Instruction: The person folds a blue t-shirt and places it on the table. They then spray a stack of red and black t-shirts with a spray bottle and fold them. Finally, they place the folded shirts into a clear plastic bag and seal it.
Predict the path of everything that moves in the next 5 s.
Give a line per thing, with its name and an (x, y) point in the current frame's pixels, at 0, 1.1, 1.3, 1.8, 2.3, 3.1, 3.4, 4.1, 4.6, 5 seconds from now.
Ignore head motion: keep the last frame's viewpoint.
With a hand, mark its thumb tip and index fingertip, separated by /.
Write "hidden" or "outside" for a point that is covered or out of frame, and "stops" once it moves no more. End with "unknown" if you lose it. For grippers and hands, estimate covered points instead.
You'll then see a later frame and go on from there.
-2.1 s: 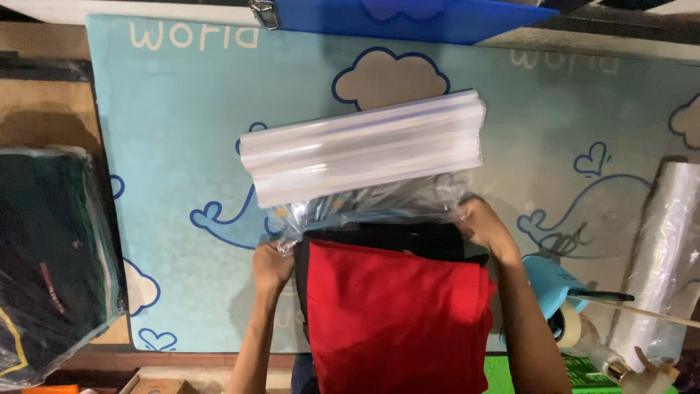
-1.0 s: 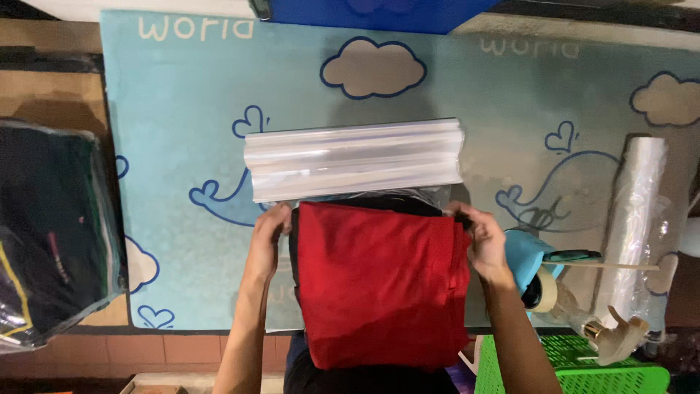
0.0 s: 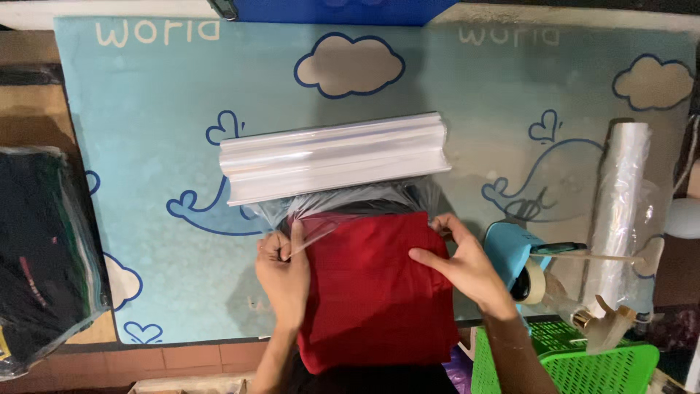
clear plastic bag: (350, 205) (357, 230) (355, 232) (357, 231) (355, 232) (359, 235) (359, 238) (356, 232) (355, 226) (354, 220)
left hand: (297, 230)/(284, 270) (314, 236)/(304, 276) (312, 235)/(301, 279) (309, 236)/(304, 277) (310, 236)/(305, 279) (296, 278)/(300, 302) (277, 269)/(273, 272) (275, 268)/(269, 256) (278, 263)/(283, 246) (294, 251)/(298, 236)
right hand: (412, 259)/(429, 240) (428, 232)/(435, 255) (422, 230)/(433, 251) (420, 232)/(434, 255) (409, 260)/(431, 255) (446, 256)/(450, 255) (447, 246)/(444, 237) (430, 233)/(430, 226) (422, 223)/(413, 214) (409, 206)/(407, 193)

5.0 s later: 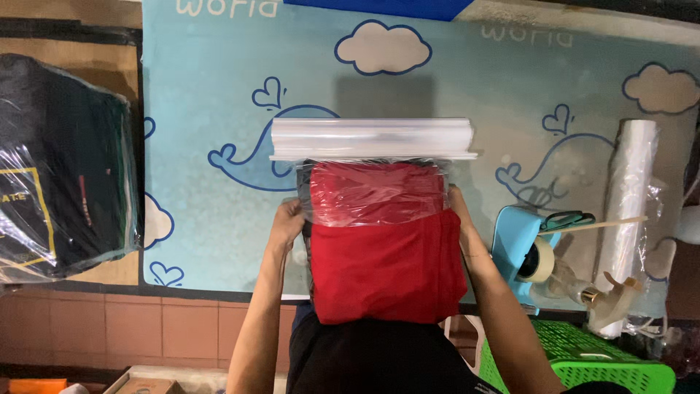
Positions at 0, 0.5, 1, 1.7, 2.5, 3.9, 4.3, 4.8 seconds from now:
stack of folded red, black and blue t-shirts: (382, 241) (386, 238) (387, 250) (387, 256) (382, 238) (386, 214) (385, 227) (386, 226)
clear plastic bag: (375, 193) (378, 192) (382, 191) (383, 216) (378, 207) (387, 181) (386, 197) (387, 219)
left hand: (317, 213)/(322, 201) (311, 237)/(318, 257) (343, 240)/(317, 229) (315, 258)/(309, 267) (308, 251)/(302, 234) (322, 250)/(322, 239) (320, 260)/(310, 242) (326, 271)/(319, 282)
right hand: (427, 185)/(426, 177) (444, 226)/(442, 225) (479, 205)/(459, 195) (459, 238)/(464, 238) (440, 218)/(435, 214) (433, 258)/(443, 241) (459, 261)/(455, 236) (451, 272)/(454, 280)

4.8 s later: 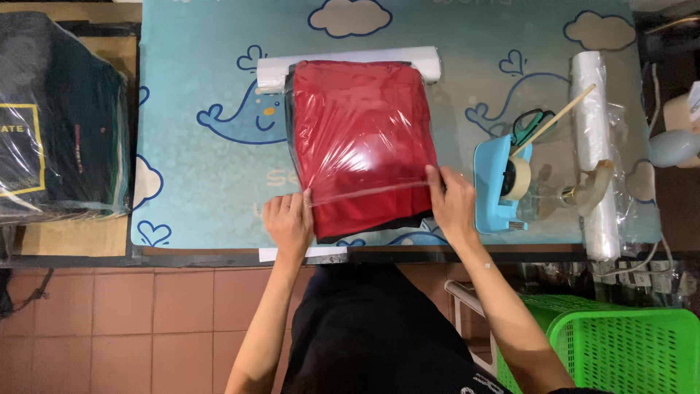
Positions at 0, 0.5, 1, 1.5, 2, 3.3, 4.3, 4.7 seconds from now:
stack of folded red, black and blue t-shirts: (362, 149) (362, 150) (363, 153) (360, 153) (360, 154) (355, 154) (371, 197) (363, 133)
clear plastic bag: (361, 134) (361, 142) (363, 146) (360, 146) (360, 149) (355, 151) (371, 193) (363, 139)
left hand: (308, 197)/(303, 211) (298, 223)/(283, 213) (306, 210)/(308, 204) (291, 220)/(300, 221) (320, 215)/(313, 202) (331, 242)/(288, 187) (318, 199)/(298, 202) (261, 124)/(267, 123)
right hand: (427, 175)/(434, 192) (439, 205)/(441, 182) (415, 192)/(415, 188) (435, 208)/(429, 199) (406, 207)/(405, 196) (404, 220)/(423, 158) (452, 187)/(445, 189) (472, 119)/(468, 118)

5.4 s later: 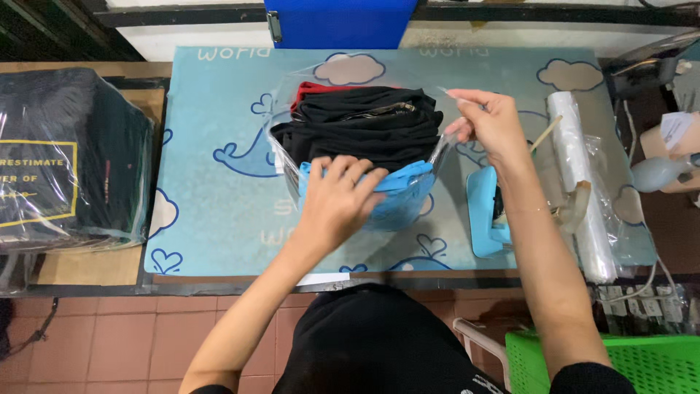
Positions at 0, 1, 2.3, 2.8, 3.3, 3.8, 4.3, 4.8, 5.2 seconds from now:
left hand: (377, 199)/(382, 181) (367, 154)/(365, 144) (309, 188)/(295, 173) (304, 156)/(292, 159) (314, 156)/(293, 157) (300, 175)/(300, 178) (283, 143)/(269, 151) (260, 136)/(253, 140) (395, 197)/(392, 175)
right hand: (460, 109)/(451, 95) (412, 199)/(428, 189) (425, 185)/(436, 181) (422, 195)/(430, 186) (423, 165)/(425, 158) (458, 181)/(459, 179) (457, 137)/(472, 146) (479, 124)/(477, 134) (477, 126)/(473, 135)

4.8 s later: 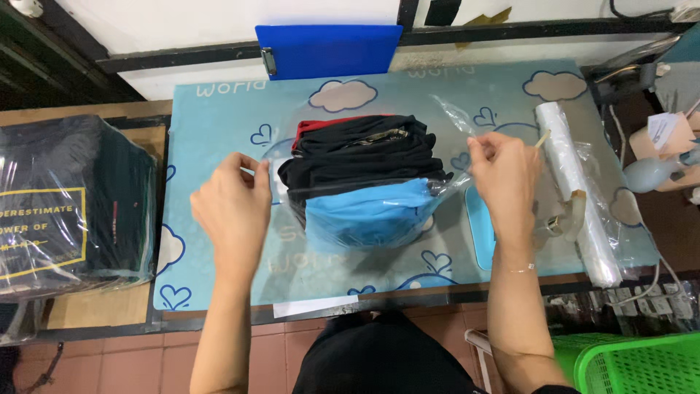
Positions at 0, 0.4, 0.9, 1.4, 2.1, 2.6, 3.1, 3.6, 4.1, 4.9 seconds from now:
clear plastic bag: (367, 181) (368, 177) (376, 172) (374, 168) (366, 179) (375, 172) (378, 175) (382, 177) (371, 182) (375, 186)
clear spray bottle: (556, 222) (556, 222) (556, 222) (555, 214) (475, 172) (535, 202) (459, 192) (468, 172) stops
left hand: (264, 174)/(258, 178) (397, 222)/(393, 201) (403, 200)/(399, 204) (404, 215)/(404, 217) (407, 220)/(402, 231) (407, 202)/(405, 204) (399, 196)/(394, 197) (390, 187)/(373, 184) (338, 219)/(333, 212) (311, 229)/(313, 237)
right hand: (472, 146)/(471, 155) (470, 148)/(467, 157) (514, 205)/(508, 213) (552, 204)/(579, 202) (412, 164)/(406, 154) (510, 176)/(503, 171) (447, 192)/(472, 166) (422, 206)/(436, 171) (418, 196)/(418, 188) (462, 205)/(466, 206)

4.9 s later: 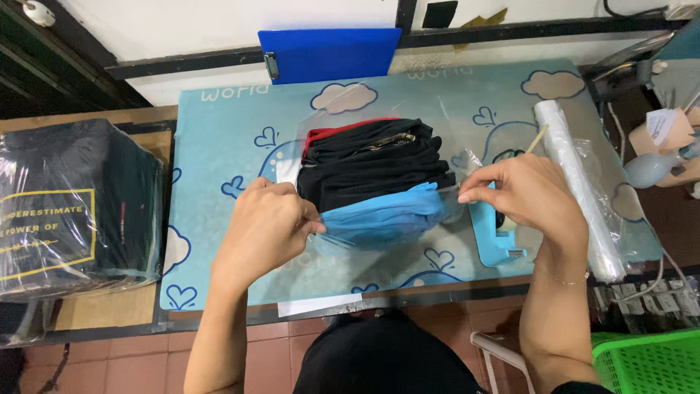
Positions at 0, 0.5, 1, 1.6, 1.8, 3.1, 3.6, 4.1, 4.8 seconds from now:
stack of folded red, black and blue t-shirts: (374, 178) (370, 178) (368, 179) (372, 182) (372, 182) (366, 178) (369, 178) (358, 177) (358, 177)
clear plastic bag: (376, 183) (371, 180) (368, 183) (374, 185) (375, 182) (367, 177) (370, 176) (365, 169) (357, 177)
left hand: (315, 226)/(317, 233) (323, 203)/(315, 208) (339, 214)/(324, 196) (279, 180)/(270, 195) (272, 179)/(265, 194) (360, 176)/(359, 179) (361, 176)/(363, 178) (381, 185)/(384, 170) (385, 231)/(373, 170)
right hand: (462, 201)/(466, 202) (406, 211)/(410, 183) (406, 179)/(411, 174) (479, 158)/(481, 165) (486, 152)/(485, 159) (394, 176)/(400, 170) (384, 182)/(386, 174) (384, 169)/(388, 169) (371, 134)/(372, 132)

